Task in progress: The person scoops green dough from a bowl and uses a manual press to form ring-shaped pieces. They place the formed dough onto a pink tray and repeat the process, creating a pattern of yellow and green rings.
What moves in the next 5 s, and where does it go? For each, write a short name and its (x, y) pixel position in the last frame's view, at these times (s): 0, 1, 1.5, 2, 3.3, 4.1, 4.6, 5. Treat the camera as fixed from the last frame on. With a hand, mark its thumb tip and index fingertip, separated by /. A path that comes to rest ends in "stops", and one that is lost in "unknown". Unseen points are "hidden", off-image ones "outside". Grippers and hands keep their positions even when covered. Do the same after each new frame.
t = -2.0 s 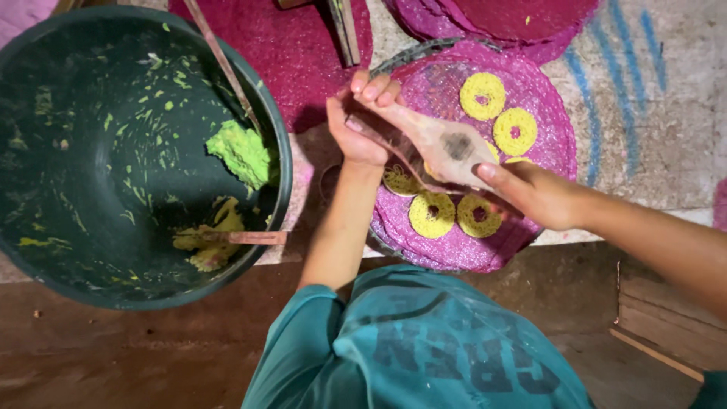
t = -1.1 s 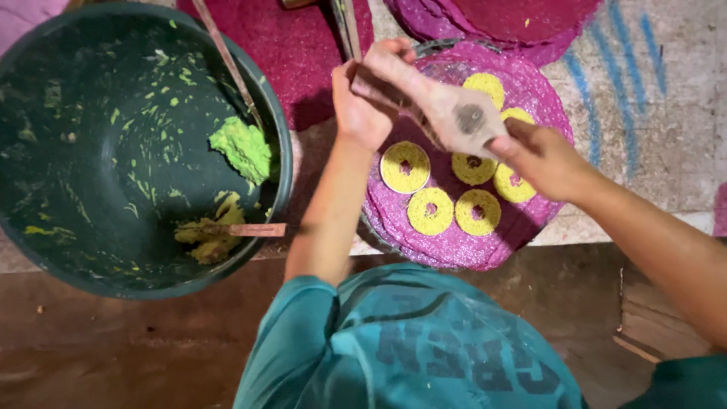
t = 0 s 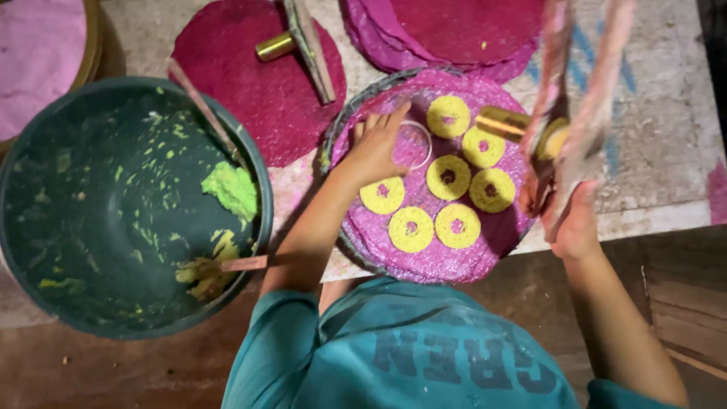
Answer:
wooden dough press with brass nozzle (yellow dough): (562, 136) (415, 95) (418, 100) (433, 85) (587, 123) (580, 172) stops
wooden dough press with brass nozzle (green dough): (302, 41) (302, 41) (302, 41) (302, 41) (302, 41) (290, 21) outside outside
thin white ring mold: (409, 145) (407, 144) (407, 144) (407, 144) (308, 243) (316, 251) stops
left hand: (410, 173)/(404, 94) (324, 66)/(350, 84) (327, 64)/(349, 81) (348, 57)/(395, 70) (331, 251)/(280, 233) (255, 376)/(247, 340) (280, 294)/(232, 244) outside/(392, 389)
right hand: (600, 186)/(537, 171) (453, 124)/(468, 143) (450, 125)/(469, 155) (459, 110)/(463, 124) (579, 148)/(603, 148) (310, 43)/(322, 45) (354, 340)/(320, 272) outside/(444, 379)

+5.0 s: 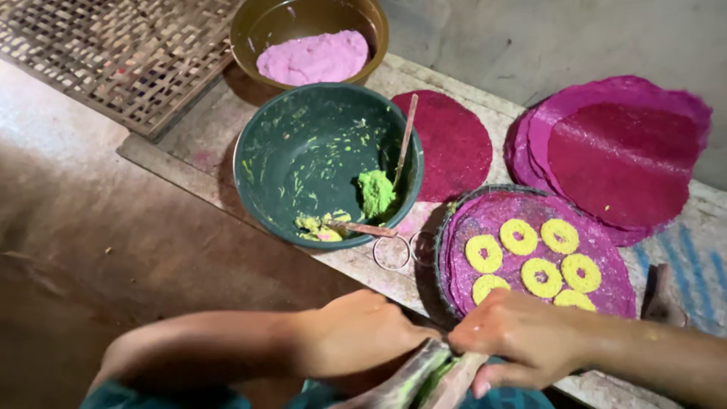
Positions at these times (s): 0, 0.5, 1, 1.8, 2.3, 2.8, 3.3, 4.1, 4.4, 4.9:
wooden dough press with brass nozzle (green dough): (432, 377) (290, 255) (149, 209) (106, 104) (142, 222) (120, 210) (114, 207) (182, 192) (186, 185) (160, 154)
large dark green bowl: (328, 165) (328, 165) (328, 165) (289, 167) (284, 157) stops
wooden spatula with green dough: (406, 139) (406, 139) (384, 146) (334, 248) (353, 242) (311, 174) (311, 174) (315, 200) (302, 220) (298, 217)
wooden spatula with yellow dough: (366, 228) (366, 228) (366, 228) (366, 228) (366, 228) (237, 185) (150, 135) hidden hidden (117, 146)
lump of green dough: (376, 192) (376, 192) (376, 192) (262, 219) (226, 198) (226, 198) (226, 198) (284, 228) (283, 227) (249, 215)
left hand: (412, 356)/(432, 344) (281, 286)/(300, 263) (213, 251)/(226, 240) (162, 131)/(171, 123) (206, 249)/(213, 243) (193, 234)/(197, 222) (185, 235)/(190, 225) (262, 224)/(237, 195) (264, 225)/(237, 194) (246, 189)/(207, 161)
right hand: (476, 390)/(482, 352) (440, 304)/(438, 290) (393, 171)/(365, 148) (332, 242)/(343, 225) (377, 238)/(374, 231) (265, 218)/(261, 219) (191, 150)/(177, 132) (368, 220)/(351, 203) (335, 241)/(323, 230) (354, 239)/(334, 225)

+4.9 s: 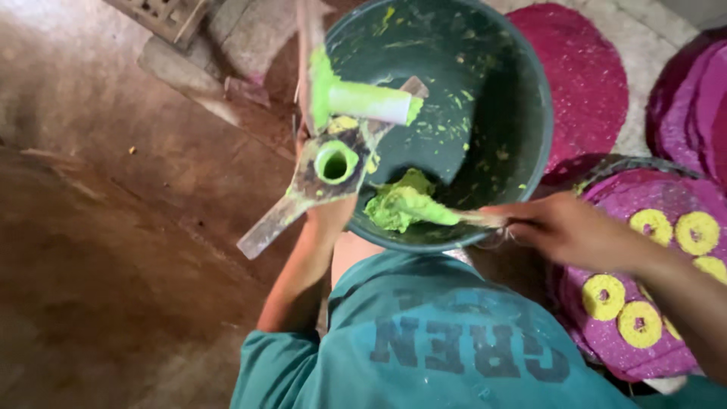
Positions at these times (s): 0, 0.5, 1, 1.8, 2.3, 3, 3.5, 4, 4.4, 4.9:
wooden dough press with brass nozzle (green dough): (335, 148) (418, 164) (408, 154) (368, 140) (390, 140) (357, 92) (330, 39) (594, 242) outside outside
wooden spatula with green dough: (466, 216) (462, 172) (446, 175) (440, 169) (415, 158) (437, 108) (420, 207) (435, 204) (446, 201) (446, 201)
left hand: (371, 157)/(330, 120) (425, 192)/(429, 139) (403, 189)/(408, 120) (383, 162)/(370, 94) (389, 143)/(373, 81) (372, 91)/(348, 42) (362, 74)/(332, 26) (533, 273)/(571, 237) (650, 321)/(672, 286) outside
right hand: (508, 233)/(478, 210) (508, 192)/(481, 171) (501, 207)/(495, 194) (507, 192)/(488, 165) (437, 171)/(431, 149) (457, 149)/(448, 116) (447, 231)/(427, 200) outside outside outside

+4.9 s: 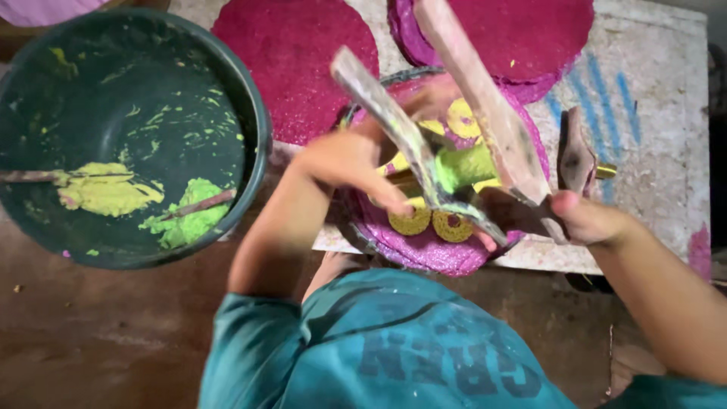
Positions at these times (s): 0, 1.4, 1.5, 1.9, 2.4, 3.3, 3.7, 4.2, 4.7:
wooden dough press with brass nozzle (green dough): (477, 168) (450, 180) (450, 185) (445, 181) (501, 197) (489, 156) (477, 129) (455, 109) (495, 90)
left hand: (409, 189)/(458, 89) (365, 97)/(386, 99) (366, 99)/(385, 105) (372, 92)/(394, 101) (440, 105)/(453, 116) (436, 62)/(450, 75) (420, 28)/(435, 40) (378, 17)/(397, 30) outside
right hand: (554, 196)/(485, 204) (498, 210)/(479, 242) (489, 214)/(477, 244) (485, 212)/(467, 237) (538, 231)/(523, 267) (521, 182)/(509, 219) (504, 155)/(498, 187) (478, 130)/(475, 159) (530, 118)/(520, 153)

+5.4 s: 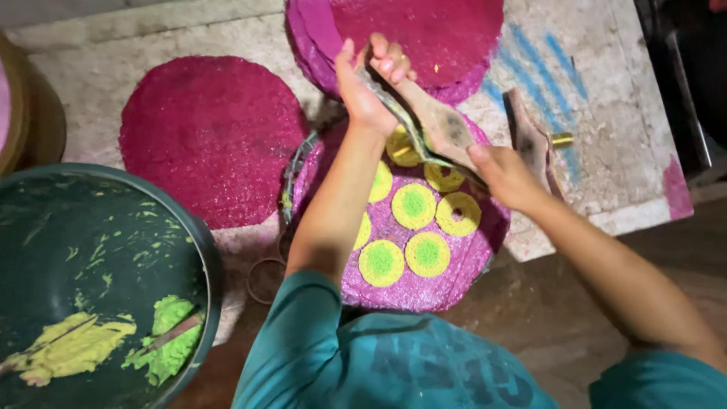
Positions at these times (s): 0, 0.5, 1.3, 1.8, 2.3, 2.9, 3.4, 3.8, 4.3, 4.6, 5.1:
wooden dough press with brass nozzle (green dough): (441, 131) (470, 142) (478, 186) (481, 161) (505, 129) (504, 121) (502, 131) stops
round pink mesh mat: (407, 207) (407, 207) (407, 207) (407, 207) (416, 205) (411, 191) (408, 193) (403, 199) (525, 91) (565, 44) (583, 18)
left hand: (352, 43)/(377, 61) (395, 61)/(413, 78) (413, 114)/(425, 131) (393, 95)/(423, 90) (315, 237)/(309, 220) (323, 232)/(311, 219) (333, 224)/(325, 222) (354, 215)/(346, 216) (533, 44)/(524, 44) outside (425, 127)/(410, 117)
right hand: (473, 146)/(473, 170) (502, 158)/(507, 182) (513, 214)/(518, 227) (523, 206)/(518, 215) (512, 172)/(534, 167) (514, 162)/(527, 156) (489, 181)/(496, 170) (493, 176)/(501, 172) (706, 26)/(702, 26) outside (635, 112)/(642, 97)

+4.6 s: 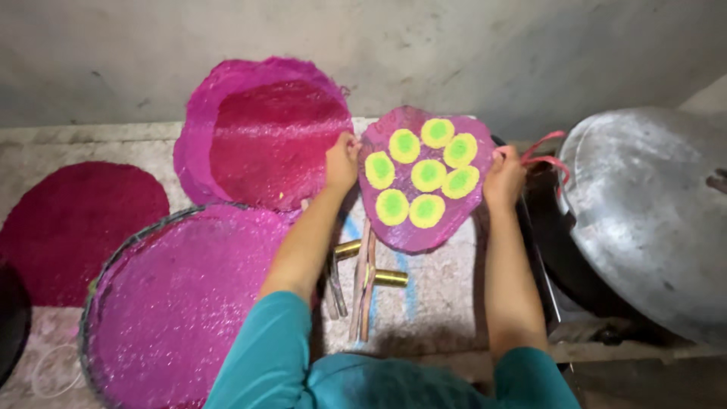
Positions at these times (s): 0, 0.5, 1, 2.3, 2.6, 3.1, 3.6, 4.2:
wooden dough press with brass nozzle (green dough): (336, 259) (336, 259) (335, 236) (334, 261) (308, 270) outside outside outside
thin white ring mold: (59, 369) (59, 369) (59, 369) (52, 370) (133, 338) (169, 348) stops
round pink mesh mat: (425, 178) (447, 158) (447, 158) (447, 158) (447, 158) (447, 158) hidden hidden
left hand: (356, 142)/(351, 139) (207, 244)/(192, 234) (145, 379)/(164, 359) (33, 408)/(31, 401) (90, 390)/(91, 377) outside outside outside
right hand: (494, 149)/(500, 145) (425, 247)/(429, 233) (330, 273)/(336, 239) (302, 330)/(299, 299) (280, 338)/(280, 324) outside outside outside

